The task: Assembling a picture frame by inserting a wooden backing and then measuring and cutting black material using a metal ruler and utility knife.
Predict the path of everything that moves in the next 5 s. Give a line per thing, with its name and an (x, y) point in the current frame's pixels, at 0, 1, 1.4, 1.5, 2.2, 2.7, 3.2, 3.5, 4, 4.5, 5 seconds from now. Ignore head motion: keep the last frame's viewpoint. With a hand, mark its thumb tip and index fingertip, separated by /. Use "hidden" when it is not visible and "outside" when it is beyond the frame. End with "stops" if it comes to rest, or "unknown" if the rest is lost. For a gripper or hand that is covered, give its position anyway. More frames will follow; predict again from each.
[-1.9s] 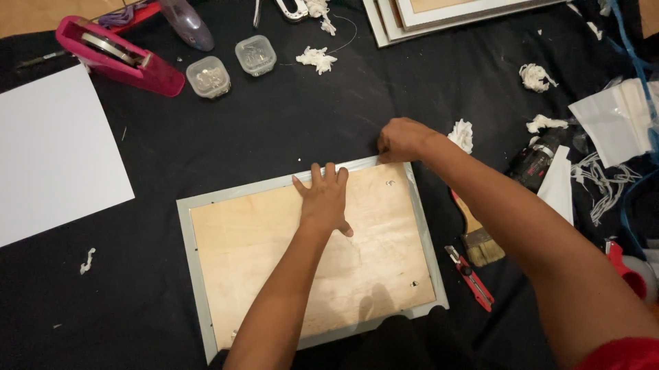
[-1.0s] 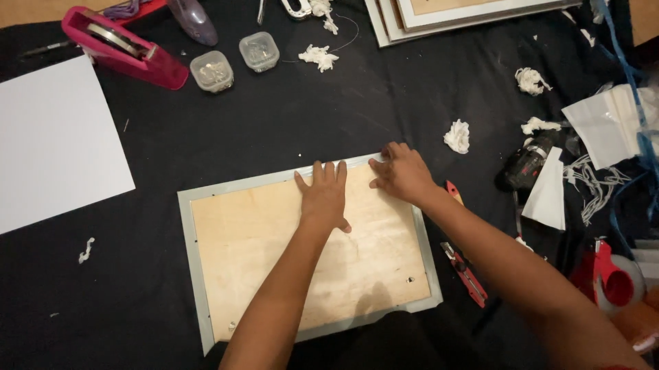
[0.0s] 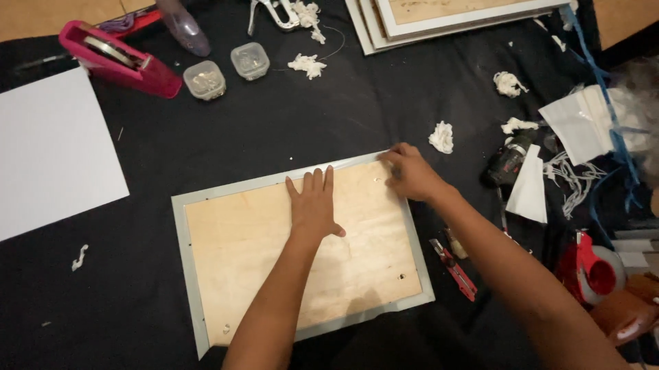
left hand: (343, 235)/(330, 171) (356, 225)/(351, 168) (355, 226)/(350, 169) (356, 226)/(350, 169) (355, 225)/(349, 169) (356, 226)/(351, 170) (352, 228)/(331, 176) (350, 225)/(330, 182) (358, 227)/(345, 187) (363, 234)/(359, 174) (362, 234)/(360, 173)
right hand: (384, 182)/(377, 157) (397, 191)/(393, 163) (392, 191)/(392, 166) (392, 190)/(392, 168) (395, 191)/(390, 170) (378, 201)/(374, 164) (375, 200)/(373, 167) (374, 206)/(372, 170) (372, 209)/(380, 168) (372, 208)/(366, 176) (371, 210)/(367, 178)

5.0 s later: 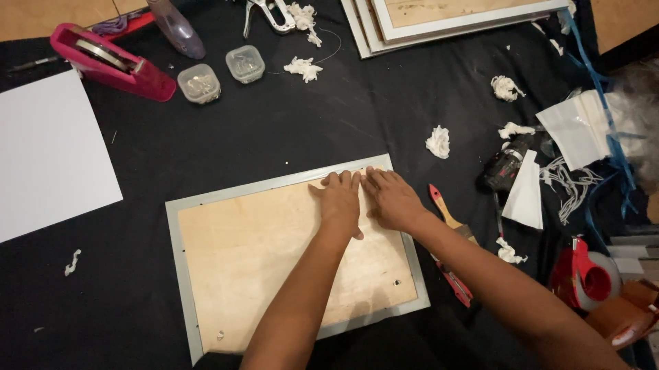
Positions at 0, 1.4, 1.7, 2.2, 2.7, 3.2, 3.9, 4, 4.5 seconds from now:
left hand: (357, 239)/(355, 176) (384, 239)/(360, 179) (386, 241)/(362, 176) (384, 239)/(363, 176) (387, 240)/(377, 175) (387, 240)/(376, 175) (372, 189)/(364, 165) (374, 195)/(362, 168) (376, 202)/(362, 175)
right hand: (366, 214)/(362, 182) (386, 199)/(369, 174) (378, 198)/(371, 183) (378, 193)/(369, 176) (388, 176)/(391, 165) (380, 171)/(392, 167) (383, 175)/(383, 159) (381, 178)/(379, 165) (382, 183)/(378, 172)

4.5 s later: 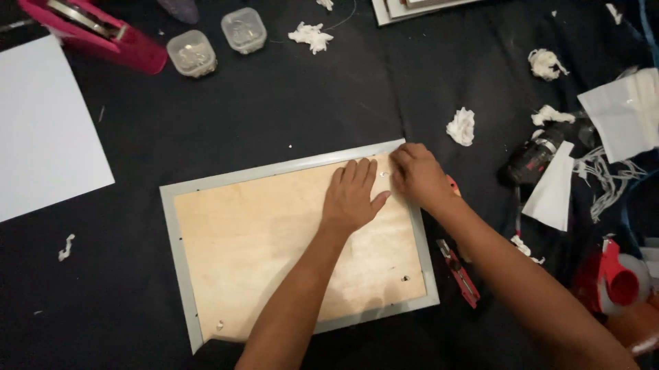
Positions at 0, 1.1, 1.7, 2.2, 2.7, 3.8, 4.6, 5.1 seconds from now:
left hand: (390, 194)/(375, 163) (328, 217)/(293, 179) (314, 221)/(285, 171) (315, 218)/(291, 175) (328, 213)/(301, 172) (390, 204)/(377, 166) (389, 215)/(376, 175) (389, 265)/(371, 211)
right hand: (396, 171)/(393, 158) (399, 159)/(392, 150) (414, 164)/(404, 148) (410, 164)/(399, 148) (398, 166)/(392, 148) (395, 155)/(411, 152) (387, 191)/(392, 171) (420, 205)/(415, 186)

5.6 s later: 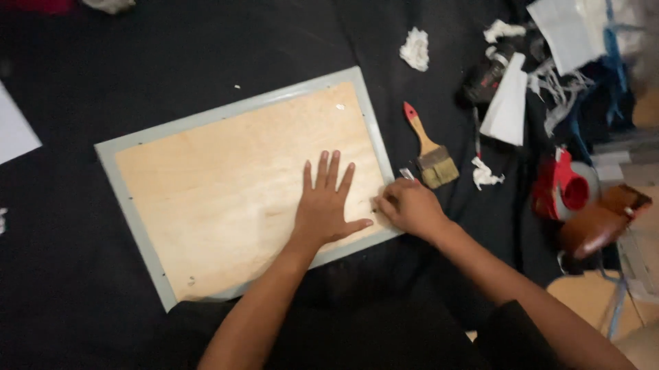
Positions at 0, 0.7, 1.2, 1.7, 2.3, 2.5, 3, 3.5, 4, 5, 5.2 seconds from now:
left hand: (373, 229)/(354, 166) (267, 204)/(215, 161) (273, 203)/(222, 159) (271, 198)/(218, 155) stops
right hand: (377, 203)/(383, 200) (297, 197)/(298, 155) (274, 174)/(289, 125) (291, 161)/(310, 115) (297, 154)/(322, 105) (301, 151)/(327, 106) (320, 138)/(334, 96) (329, 121)/(338, 90) (333, 115)/(349, 85) (337, 118)/(344, 81) (339, 120)/(347, 82)

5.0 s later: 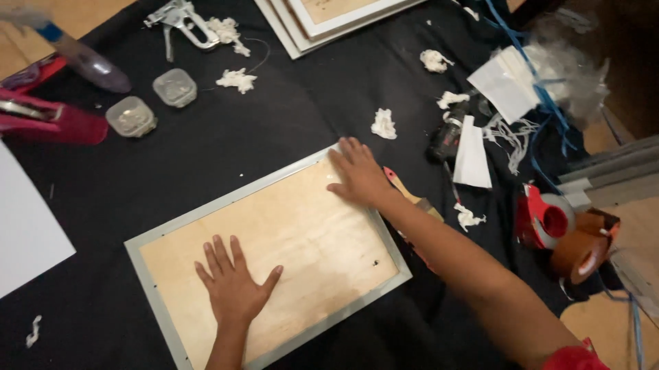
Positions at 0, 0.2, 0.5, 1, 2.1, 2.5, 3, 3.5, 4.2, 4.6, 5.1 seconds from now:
left hand: (281, 266)/(232, 235) (281, 267)/(230, 236) (282, 269)/(230, 238) (278, 271)/(228, 239) (225, 271)/(164, 271) (186, 285)/(148, 321) (163, 272)/(146, 307) (245, 277)/(189, 259) (275, 282)/(240, 258) (223, 275)/(169, 260) (209, 266)/(149, 265)
right hand: (329, 188)/(331, 156) (332, 188)/(334, 156) (323, 195)/(325, 161) (305, 261)/(302, 218) (386, 191)/(384, 197) (378, 213)/(382, 212) (366, 220)/(383, 213) (331, 194)/(328, 174) (291, 198)/(288, 172) (279, 200)/(281, 176) (270, 197)/(282, 172)

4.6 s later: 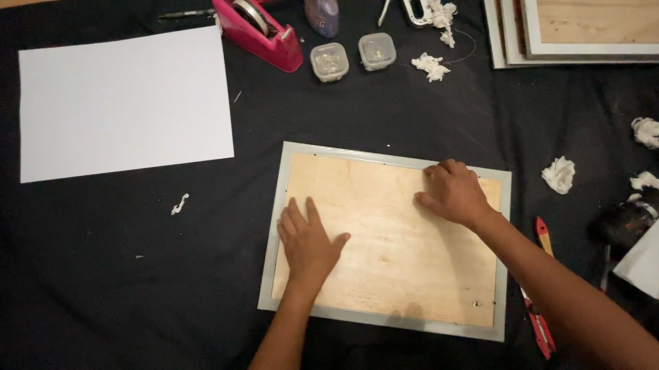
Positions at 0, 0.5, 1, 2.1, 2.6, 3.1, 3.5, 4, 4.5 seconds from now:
wooden backing board: (387, 237) (387, 237) (387, 237) (392, 239) (399, 232) (409, 129) (357, 192) (345, 236) (382, 228)
grey picture frame: (387, 237) (387, 237) (387, 237) (387, 237) (387, 237) (387, 237) (387, 237) (380, 238) (400, 231)
left hand: (347, 239)/(308, 202) (336, 224)/(287, 197) (335, 224)/(288, 197) (338, 219)/(282, 197) (292, 193)/(269, 199) (274, 200)/(302, 192) (294, 201)/(290, 214) (290, 214)/(272, 234) (301, 212)/(286, 229)
right hand: (419, 196)/(428, 174) (411, 188)/(428, 170) (422, 184)/(425, 169) (408, 171)/(418, 173) (439, 159)/(435, 161) (519, 159)/(510, 170) (460, 233)/(443, 239) (486, 263)/(503, 256) (501, 243)/(512, 248)

